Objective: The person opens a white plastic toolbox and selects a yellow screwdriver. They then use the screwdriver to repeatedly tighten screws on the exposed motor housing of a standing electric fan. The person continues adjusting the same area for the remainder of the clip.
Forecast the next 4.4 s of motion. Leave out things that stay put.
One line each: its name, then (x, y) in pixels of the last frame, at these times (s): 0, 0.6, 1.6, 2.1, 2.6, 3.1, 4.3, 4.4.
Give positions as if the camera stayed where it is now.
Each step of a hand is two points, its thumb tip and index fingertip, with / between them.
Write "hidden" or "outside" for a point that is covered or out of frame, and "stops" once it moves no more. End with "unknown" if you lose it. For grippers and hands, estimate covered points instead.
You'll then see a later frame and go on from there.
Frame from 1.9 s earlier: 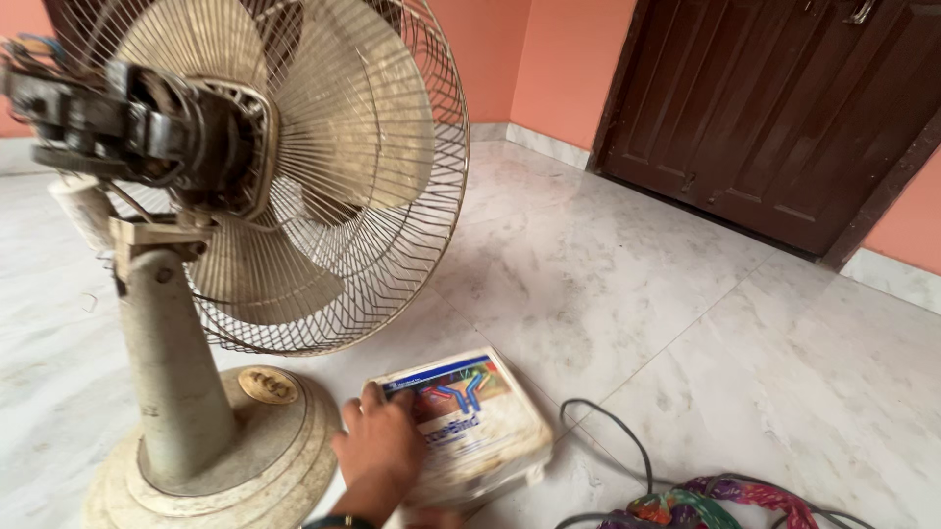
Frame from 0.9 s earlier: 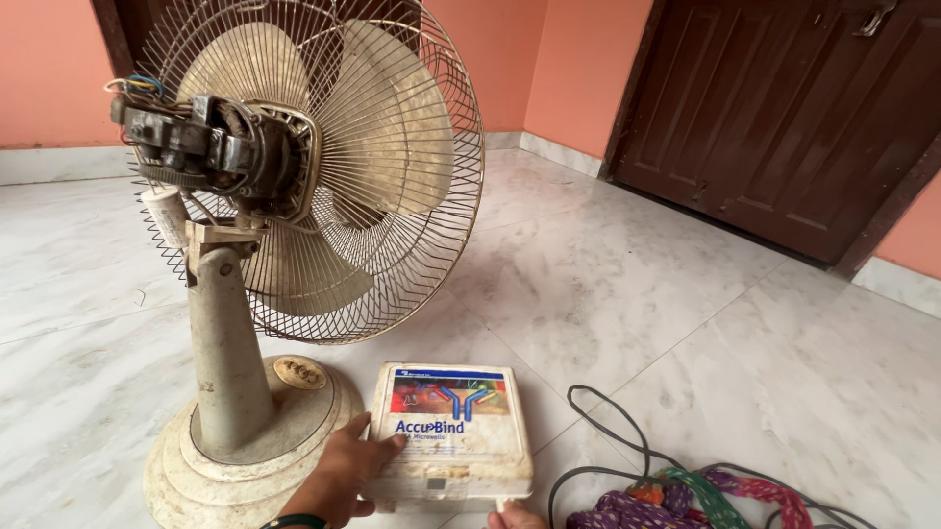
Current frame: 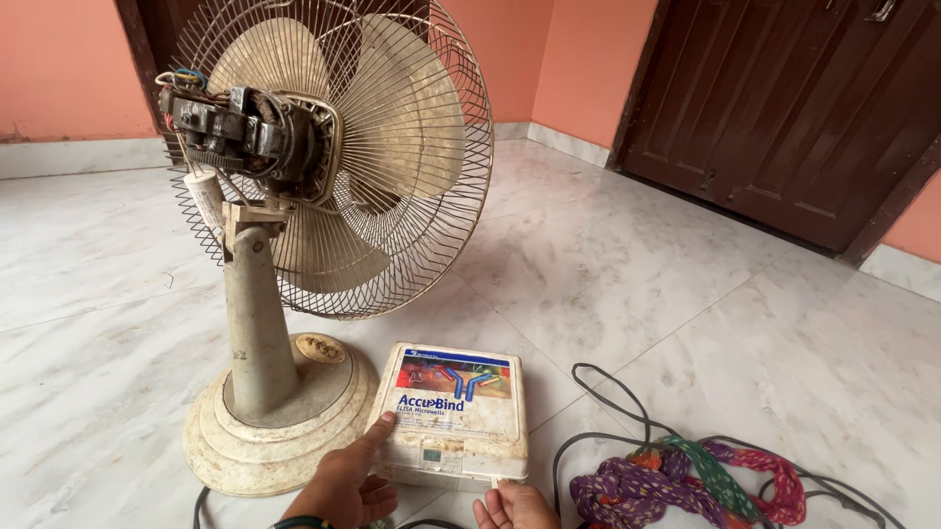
left hand: (389, 417)/(370, 461) (346, 368)/(378, 399) (476, 445)/(471, 407) (466, 469)/(482, 453) (391, 399)/(398, 397) (398, 410)/(408, 395) (460, 422)/(461, 384) (455, 431)/(458, 392)
right hand: (502, 477)/(497, 478) (524, 416)/(518, 407) (521, 396)/(532, 360) stops

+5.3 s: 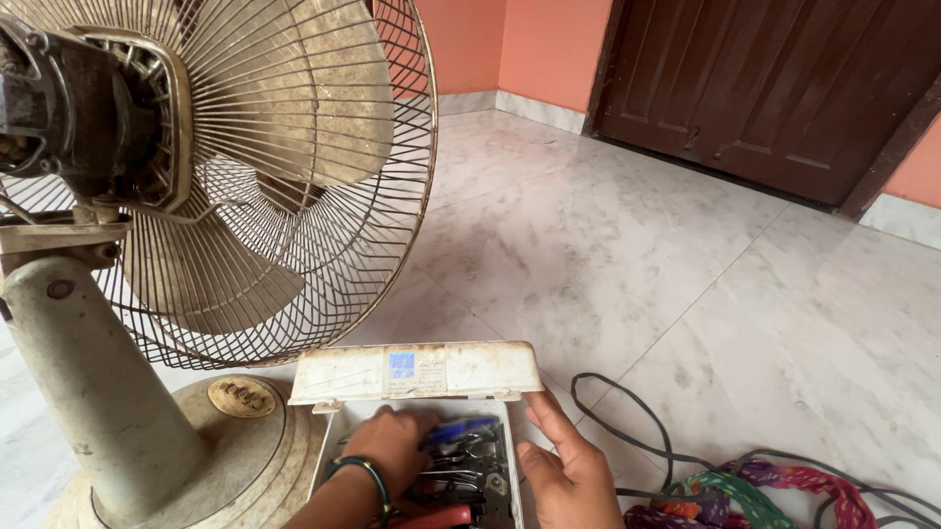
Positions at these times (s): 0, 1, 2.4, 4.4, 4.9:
white plastic toolbox: (419, 438) (418, 445) (421, 446) (406, 481) (406, 481)
left hand: (429, 470)/(437, 426) (406, 420)/(411, 400) (413, 528)/(411, 527) unknown

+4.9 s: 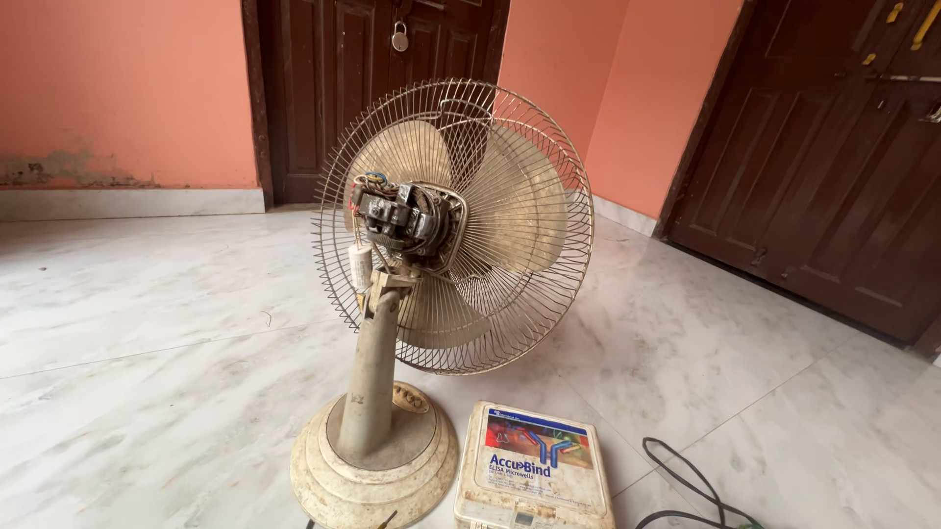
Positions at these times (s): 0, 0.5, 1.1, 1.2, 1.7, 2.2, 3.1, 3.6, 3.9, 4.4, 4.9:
yellow screwdriver: hidden hidden (375, 265) (376, 222) (395, 103) (538, 124) (370, 211) (336, 203) (362, 220) (376, 235) (418, 243)

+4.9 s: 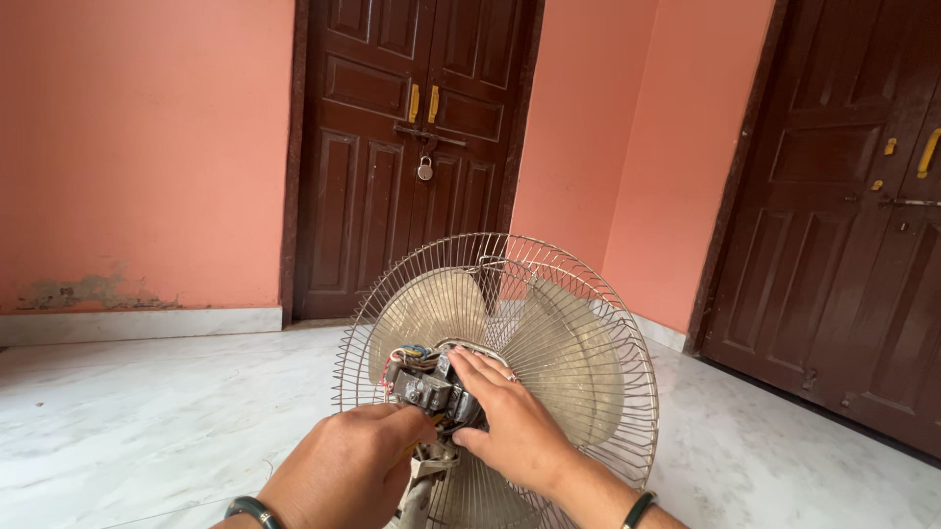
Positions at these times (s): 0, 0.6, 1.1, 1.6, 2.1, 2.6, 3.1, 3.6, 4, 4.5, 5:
left hand: (395, 448)/(425, 430) (401, 449)/(430, 430) (412, 462)/(425, 433) (427, 447)/(427, 431) (427, 425)/(420, 409) (414, 426)/(415, 449) (416, 422)/(405, 445) (422, 434)/(396, 455) (416, 441)/(394, 441) (420, 436)/(400, 449) (415, 433)/(389, 414)
right hand: (458, 439)/(455, 349) (461, 437)/(455, 347) (462, 434)/(457, 347) (462, 433)/(457, 346) (461, 433)/(456, 347) (460, 430)/(453, 345) (465, 421)/(454, 343) stops

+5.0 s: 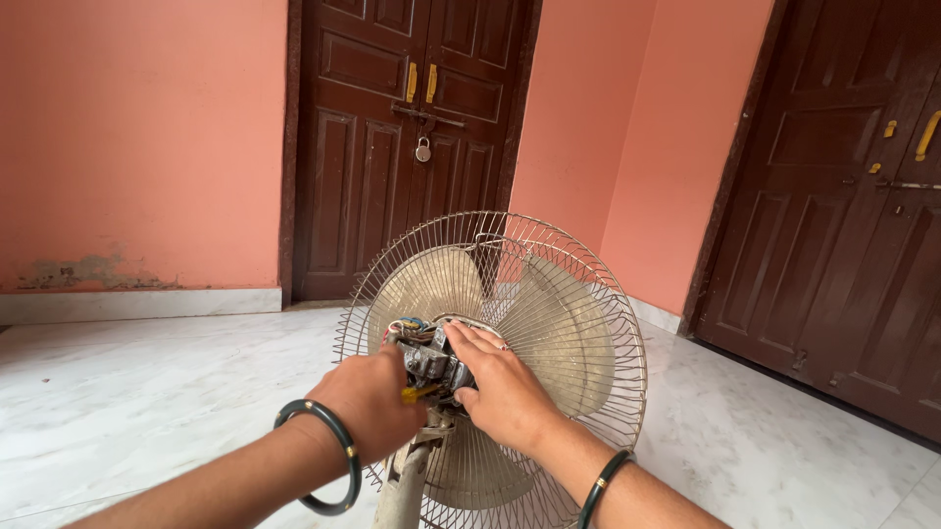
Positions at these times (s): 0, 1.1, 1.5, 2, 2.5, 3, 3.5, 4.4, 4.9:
yellow screwdriver: (416, 394) (429, 382) (422, 386) (419, 389) (417, 390) (412, 391) (424, 433) (426, 432) (432, 455)
left hand: (410, 406)/(386, 389) (392, 395)/(406, 376) (391, 402)/(394, 376) (389, 400)/(386, 382) (408, 410)/(380, 391) (380, 415)/(373, 410) (408, 454)/(392, 440) (425, 460)/(410, 457) (420, 476)/(407, 473)
right hand: (459, 396)/(450, 322) (461, 395)/(450, 322) (459, 395)/(450, 321) (458, 394)/(449, 322) (459, 394)/(451, 321) (458, 395)/(450, 322) (469, 396)/(449, 322) (469, 395)/(450, 323) (474, 400)/(486, 367)

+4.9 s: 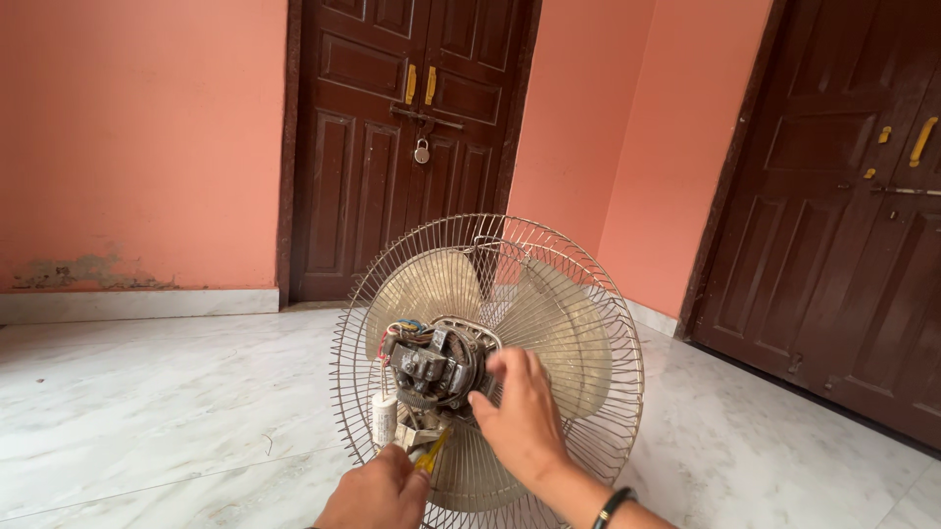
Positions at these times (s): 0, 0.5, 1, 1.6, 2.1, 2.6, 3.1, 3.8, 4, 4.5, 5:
yellow screwdriver: (431, 456) (414, 470) (415, 460) (413, 440) (410, 432) (412, 428) (404, 435) (415, 413) (400, 404) (397, 394) (405, 393)
left hand: (419, 477)/(406, 474) (397, 485)/(387, 492) (402, 475)/(386, 479) (404, 454)/(394, 460) (405, 445)/(400, 446) (407, 438)/(401, 444) (403, 438)/(407, 430) (412, 430)/(397, 421) (400, 413)/(380, 409) (401, 403)/(372, 413) (402, 407)/(381, 396)
right hand: (473, 400)/(486, 367) (442, 405)/(445, 406) (447, 404)/(446, 414) (460, 455)/(465, 418) (463, 461)/(464, 416) (468, 462)/(464, 417) (471, 458)/(463, 415) (464, 411)/(485, 348) (459, 402)/(473, 341) (462, 393)/(468, 334) (462, 395)/(467, 333)

